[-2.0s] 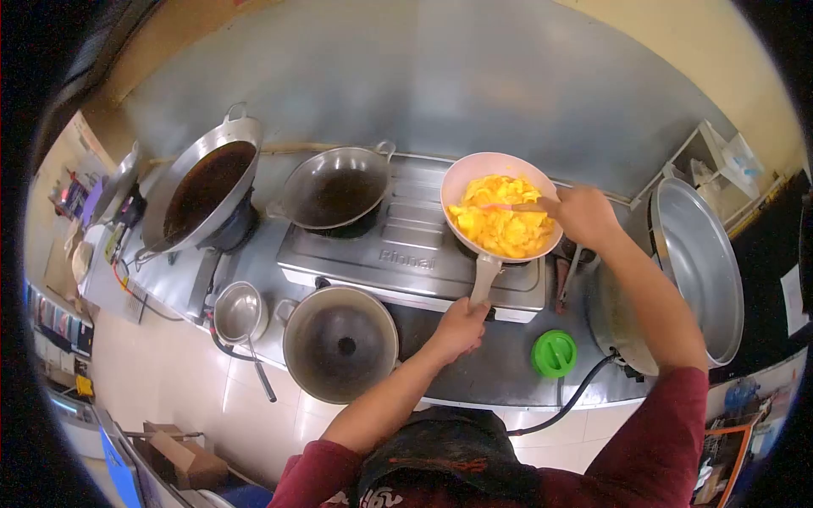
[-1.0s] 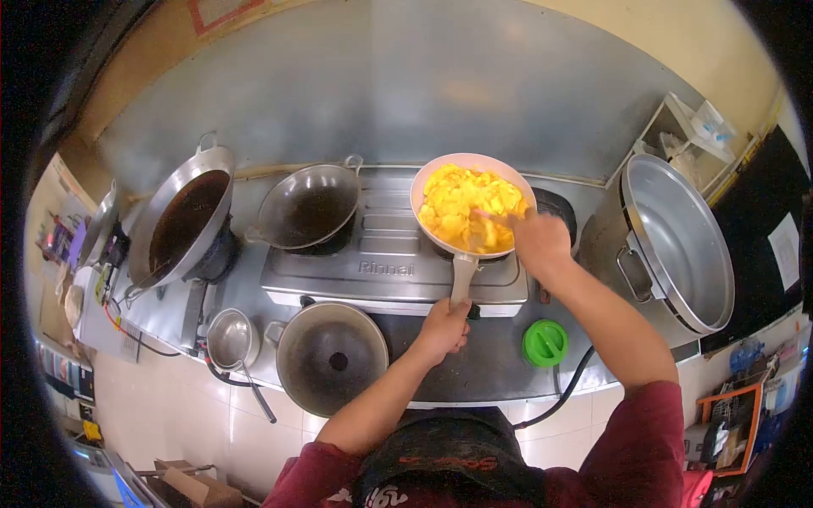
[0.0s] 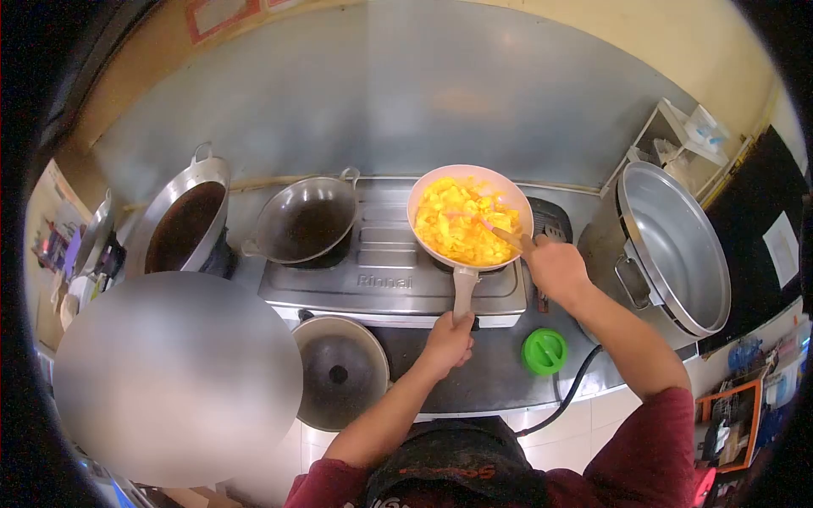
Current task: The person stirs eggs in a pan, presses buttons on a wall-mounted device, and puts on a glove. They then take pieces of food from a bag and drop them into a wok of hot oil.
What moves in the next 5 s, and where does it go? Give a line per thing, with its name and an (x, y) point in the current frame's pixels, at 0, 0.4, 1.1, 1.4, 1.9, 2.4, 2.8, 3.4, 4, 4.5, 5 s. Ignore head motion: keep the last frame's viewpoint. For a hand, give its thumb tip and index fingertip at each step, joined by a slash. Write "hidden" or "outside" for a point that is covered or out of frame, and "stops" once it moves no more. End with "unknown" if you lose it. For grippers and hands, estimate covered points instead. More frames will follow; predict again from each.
pink spatula with wooden handle: (507, 236) (503, 244) (491, 188) (485, 195) (490, 227) (508, 255) (505, 237) (524, 178) (483, 194) (504, 221) (497, 220)
right hand: (533, 259)/(533, 241) (533, 273)/(527, 252) (514, 189)/(517, 186) (508, 190)/(507, 186) (513, 229)/(491, 220) (538, 263)/(541, 262) (547, 254)/(552, 251) (552, 191)/(554, 191) (516, 186)/(506, 181) (532, 238)/(528, 226) (525, 228)/(518, 223)

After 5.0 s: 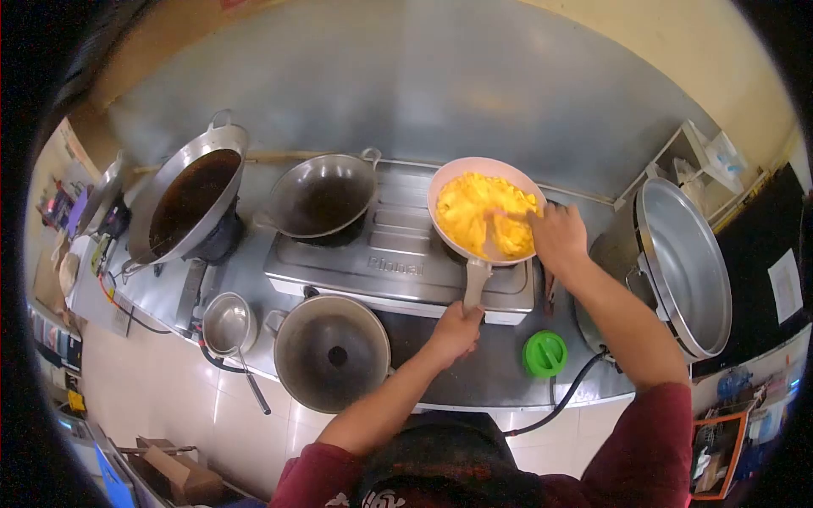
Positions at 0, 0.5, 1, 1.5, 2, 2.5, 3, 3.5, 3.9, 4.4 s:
pink spatula with wooden handle: (518, 217) (526, 202) (536, 202) (533, 216) (537, 253) (531, 208) (534, 224) (552, 208) (503, 184) (533, 225)
right hand: (545, 228)/(539, 222) (556, 209)/(550, 203) (562, 206)/(558, 204) (546, 218)/(552, 217) (559, 282)/(558, 258) (547, 210)/(550, 212) (551, 242)/(553, 229) (571, 230)/(569, 223) (527, 191)/(524, 188) (573, 236)/(562, 214)

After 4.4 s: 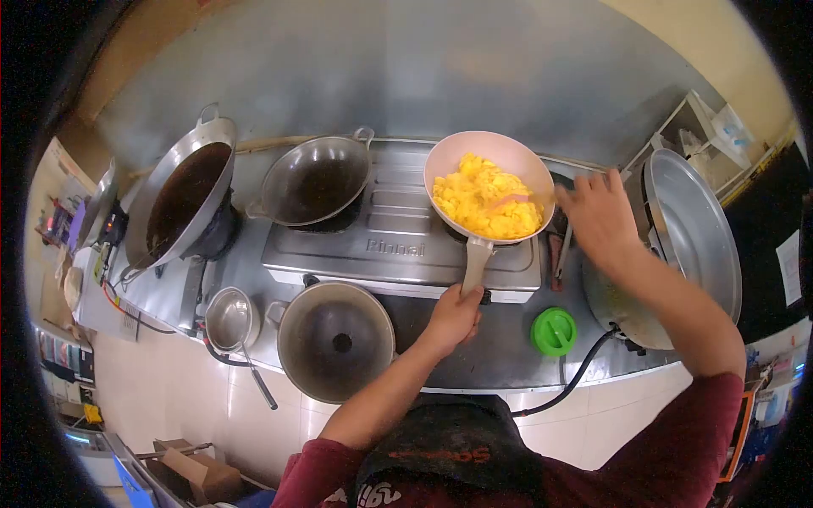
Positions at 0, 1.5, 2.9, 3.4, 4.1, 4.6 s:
pink spatula with wooden handle: (537, 199) (496, 190) (528, 205) (535, 239) (519, 208) (497, 201)
left hand: (482, 287)/(479, 297) (484, 289)/(478, 299) (498, 295)/(493, 303) stops
right hand: (581, 211)/(568, 187) (523, 209)/(522, 206) (538, 219)/(544, 216) (564, 270)/(554, 242) (544, 235)/(537, 217) (526, 225)/(524, 218)

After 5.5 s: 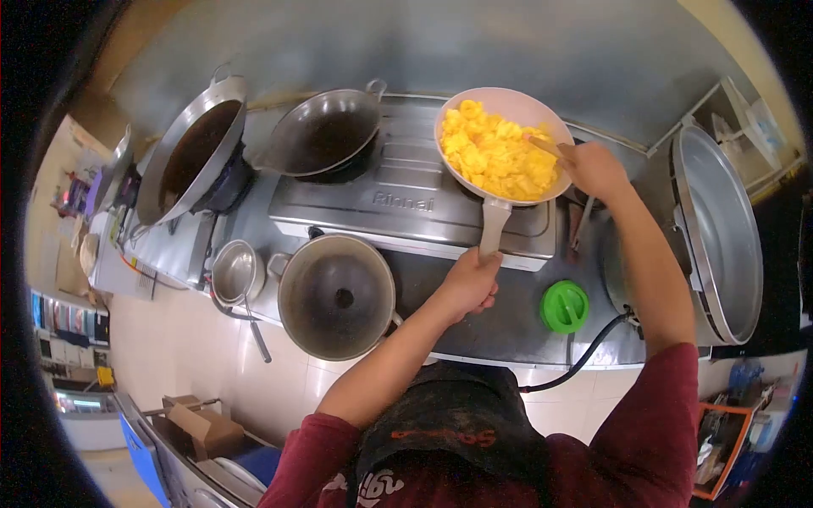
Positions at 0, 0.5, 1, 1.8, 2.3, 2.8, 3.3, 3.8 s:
pink spatula with wooden handle: (547, 147) (543, 182) (540, 180) (545, 205) (545, 205) (545, 205) hidden hidden
left hand: (500, 257)/(496, 267) (504, 257)/(497, 266) (504, 258)/(499, 268) (363, 393)/(377, 401) (351, 471)/(363, 481) (313, 492)/(319, 499) (235, 480)/(243, 485) (193, 433)/(198, 437)
right hand: (565, 164)/(566, 153) (569, 217)/(562, 190) (556, 209)/(553, 190) (487, 270)/(486, 276) (457, 344)/(484, 348) (379, 411)/(402, 424) (233, 372)/(248, 384) (176, 352)/(186, 357)

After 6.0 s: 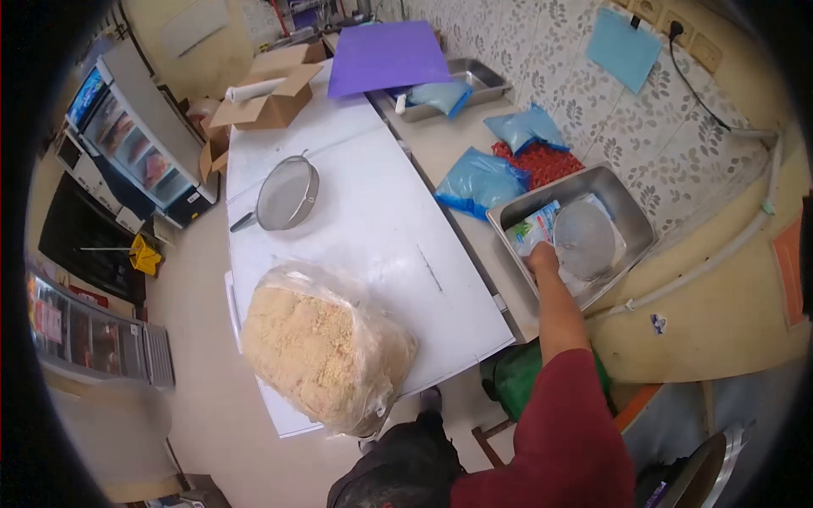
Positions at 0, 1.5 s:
clear plastic glove: (542, 244) (568, 249)
left hand: (324, 507)/(325, 507) (478, 361)/(467, 334)
right hand: (523, 257)/(535, 258) (555, 224)/(568, 237)

